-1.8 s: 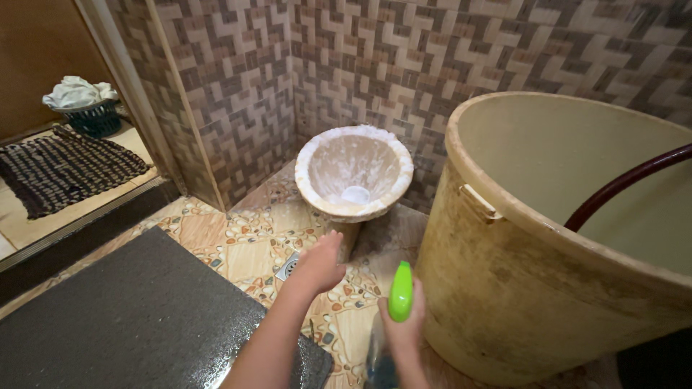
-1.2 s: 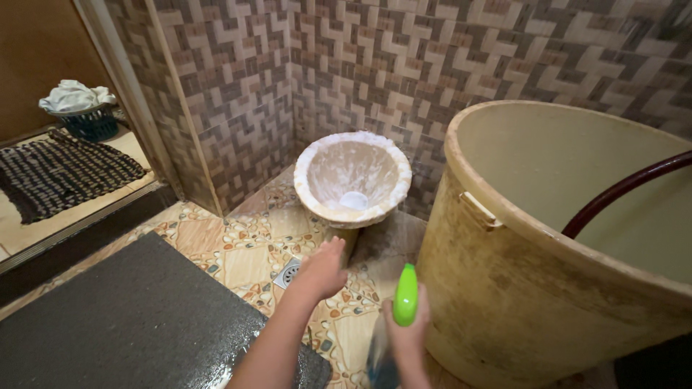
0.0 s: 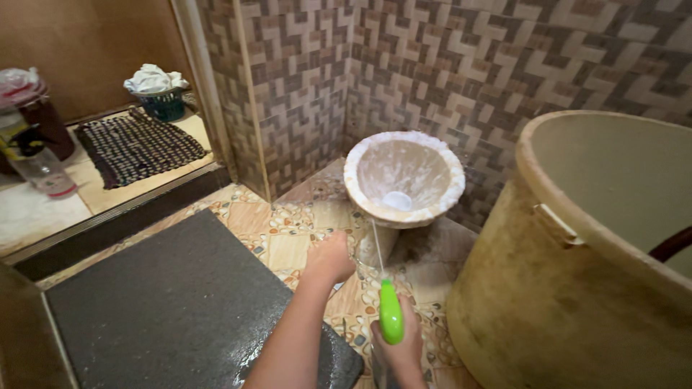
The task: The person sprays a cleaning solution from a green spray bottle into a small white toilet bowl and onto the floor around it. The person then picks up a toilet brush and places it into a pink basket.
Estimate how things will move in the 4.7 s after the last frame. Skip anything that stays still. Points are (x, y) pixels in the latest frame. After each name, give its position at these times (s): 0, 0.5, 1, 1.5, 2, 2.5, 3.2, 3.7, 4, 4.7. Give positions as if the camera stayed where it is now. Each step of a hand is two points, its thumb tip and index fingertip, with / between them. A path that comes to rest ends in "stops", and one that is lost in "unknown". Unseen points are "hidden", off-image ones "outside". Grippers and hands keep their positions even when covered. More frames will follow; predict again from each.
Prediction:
spray bottle with green nozzle: (389, 339) (389, 336) (368, 312) (361, 303) (348, 278) (338, 258) (332, 224) (338, 235) (351, 277) (365, 304)
left hand: (345, 260)/(341, 242) (346, 260)/(344, 239) (339, 253)/(330, 232) (333, 249)/(324, 230) (327, 233)/(319, 215) (316, 223)/(306, 202) (314, 213)/(304, 197) (311, 210)/(302, 197) (319, 232)/(314, 218) (327, 245)/(325, 228)
right hand: (376, 326)/(392, 302) (372, 321)/(388, 287) (352, 298)/(369, 274) (346, 292)/(363, 265) (334, 267)/(349, 244) (326, 250)/(341, 230) (323, 215)/(338, 202) (326, 220)/(343, 213) (337, 270)/(351, 249) (353, 292)/(369, 270)

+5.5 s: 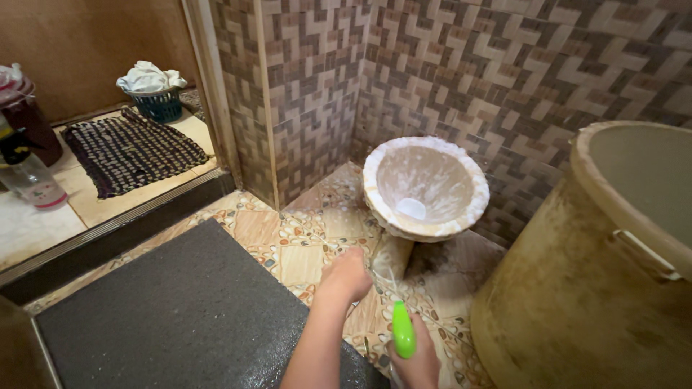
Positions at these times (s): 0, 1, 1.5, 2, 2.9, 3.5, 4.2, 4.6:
spray bottle with green nozzle: (403, 351) (366, 288) (367, 305) (379, 329) (420, 353) (435, 349) (432, 359) (425, 367)
left hand: (360, 272)/(357, 257) (347, 268)/(342, 245) (352, 266)/(343, 245) (355, 271)/(353, 255) (382, 282)/(387, 260) (385, 288)/(391, 265) (396, 301)/(400, 284) (395, 302)/(401, 279)
right hand: (391, 344)/(401, 322) (354, 274)/(377, 267) (354, 293)/(374, 282) (367, 326)/(387, 297) (407, 344)/(434, 313) (419, 333)/(445, 305) (416, 345)/(435, 318) (411, 358)/(432, 333)

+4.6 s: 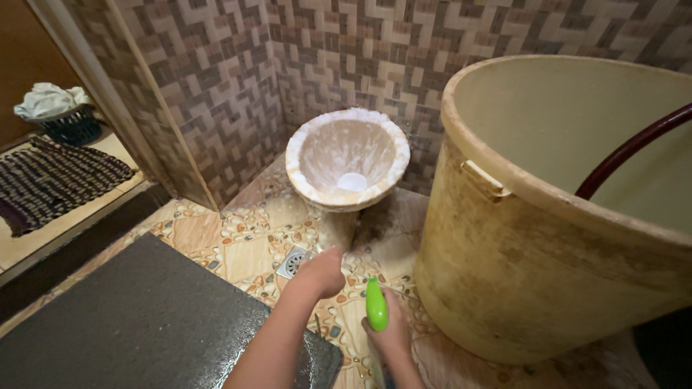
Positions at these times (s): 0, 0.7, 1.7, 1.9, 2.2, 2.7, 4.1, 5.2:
spray bottle with green nozzle: (377, 326) (377, 327) (383, 309) (382, 308) (382, 311) (383, 312) outside outside
left hand: (333, 275)/(340, 252) (335, 274)/(340, 253) (343, 274)/(348, 249) (347, 274)/(352, 248) (348, 273)/(355, 249) (346, 272)/(353, 250) (47, 1)/(54, 40) outside
right hand: (365, 321)/(380, 294) (366, 317)/(378, 287) (368, 299)/(383, 275) (367, 300)/(381, 279) (368, 304)/(382, 282) (370, 303)/(382, 285) outside outside

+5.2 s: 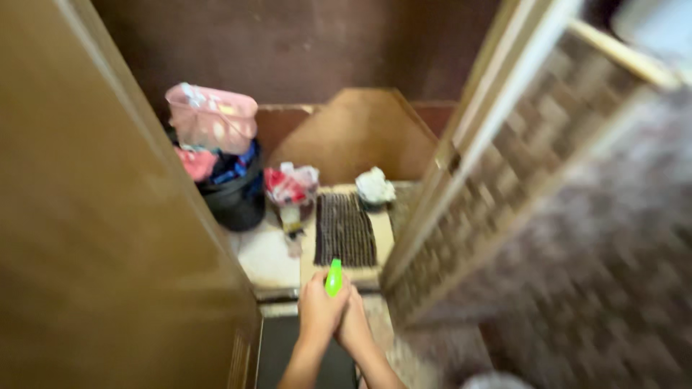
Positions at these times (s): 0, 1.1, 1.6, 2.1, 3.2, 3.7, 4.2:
spray bottle with green nozzle: (334, 286) (334, 181) (338, 194) (339, 212) (335, 214) (333, 213) (342, 201)
left hand: (346, 280)/(331, 274) (334, 179)/(326, 175) (327, 204)/(320, 199) (332, 216)/(329, 211) (331, 211)/(327, 206) (329, 219)/(324, 214) (305, 245)/(292, 237)
right hand: (323, 299)/(329, 278) (331, 187)/(330, 185) (340, 197)/(343, 192) (340, 213)/(344, 209) (337, 215)/(342, 205) (341, 217)/(341, 210) (323, 209)/(320, 207)

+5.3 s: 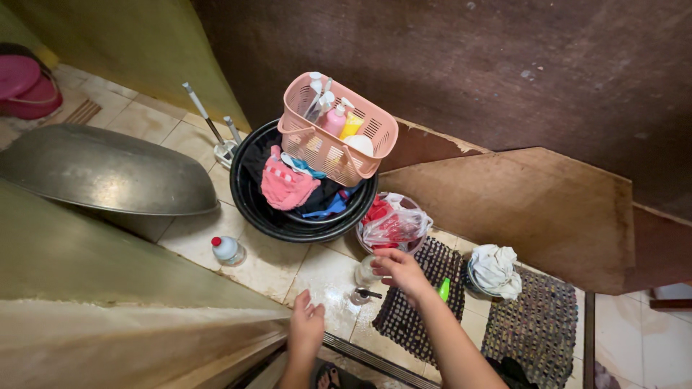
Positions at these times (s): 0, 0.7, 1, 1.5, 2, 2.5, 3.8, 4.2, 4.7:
left hand: (321, 305)/(308, 291) (338, 314)/(327, 299) (356, 304)/(345, 289) (358, 263)/(346, 252) (399, 220)/(387, 204) (408, 185)/(392, 171) (273, 167)/(260, 164) (269, 165)/(259, 164) (270, 157)/(264, 159)
right hand: (379, 259)/(374, 254) (403, 274)/(397, 269) (405, 274)/(399, 270) (399, 225)/(393, 222) (429, 189)/(422, 187) (440, 150)/(433, 147) (300, 72)/(292, 64) (273, 89)/(265, 87) (298, 130)/(298, 129)

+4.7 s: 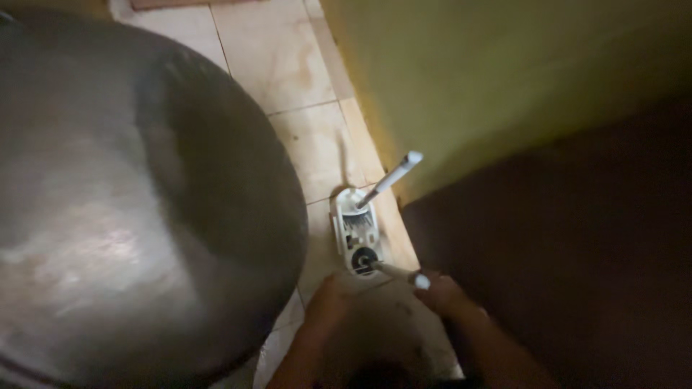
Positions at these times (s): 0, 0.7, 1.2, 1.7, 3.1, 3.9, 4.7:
white toilet brush set with holder: (359, 232) (359, 232) (375, 229) (381, 246) outside outside outside
left hand: (347, 297)/(338, 279) (366, 261)/(359, 251) (370, 253)/(360, 248) (374, 268)/(365, 267) outside outside outside
right hand: (416, 293)/(416, 279) (405, 279)/(405, 271) (440, 288)/(438, 283) (463, 306)/(469, 309) outside unknown

